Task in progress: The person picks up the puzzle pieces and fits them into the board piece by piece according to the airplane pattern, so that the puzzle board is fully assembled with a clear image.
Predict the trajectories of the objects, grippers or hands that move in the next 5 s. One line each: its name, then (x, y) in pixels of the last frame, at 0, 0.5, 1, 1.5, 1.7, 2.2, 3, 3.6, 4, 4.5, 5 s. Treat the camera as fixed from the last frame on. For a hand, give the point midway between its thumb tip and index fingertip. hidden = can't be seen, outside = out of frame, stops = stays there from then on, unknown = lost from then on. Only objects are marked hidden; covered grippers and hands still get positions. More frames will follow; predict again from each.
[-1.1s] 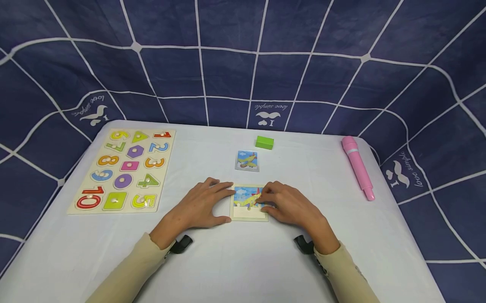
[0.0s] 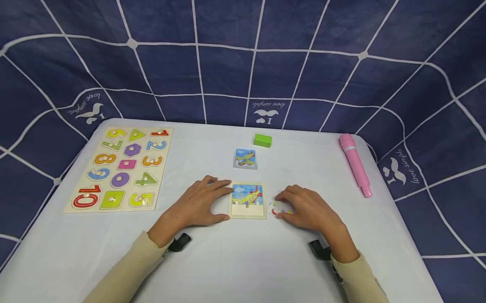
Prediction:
white jigsaw piece with red airplane nose: (276, 209) (277, 208) (272, 204) (261, 202) (258, 201) (251, 201) (241, 208) (239, 209) stops
right hand: (275, 212) (274, 211) (272, 207) (263, 203) (258, 202) (251, 203) (238, 214) (236, 215) (238, 215) (252, 211) (265, 210)

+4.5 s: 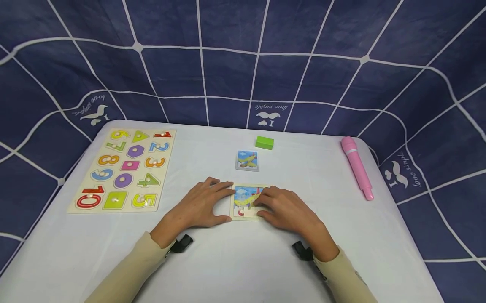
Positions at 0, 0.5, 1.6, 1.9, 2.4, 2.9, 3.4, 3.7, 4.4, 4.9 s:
jigsaw piece with red and yellow airplane belly: hidden hidden (288, 217) (289, 216) (289, 216) (278, 213) (267, 212) (261, 211) (250, 212) (248, 212)
right hand: (254, 213) (267, 212) (280, 218) (285, 220) (286, 220) (277, 217) (266, 216) (259, 216) (248, 217) (245, 218)

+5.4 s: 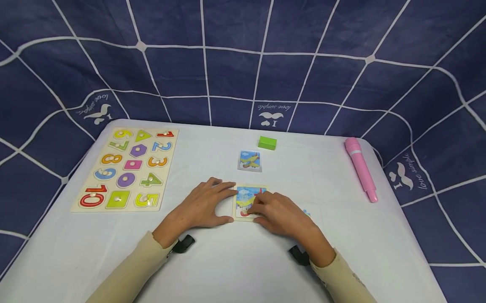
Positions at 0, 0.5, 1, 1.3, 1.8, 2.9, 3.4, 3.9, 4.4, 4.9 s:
jigsaw piece with yellow wing tip: (307, 213) hidden hidden hidden (306, 216) (304, 217) (284, 212) (272, 212) (265, 213) (262, 213)
right hand: (249, 220) (264, 216) (277, 217) (287, 218) (302, 220) (302, 222) (282, 217) (270, 217) (263, 219) (262, 219)

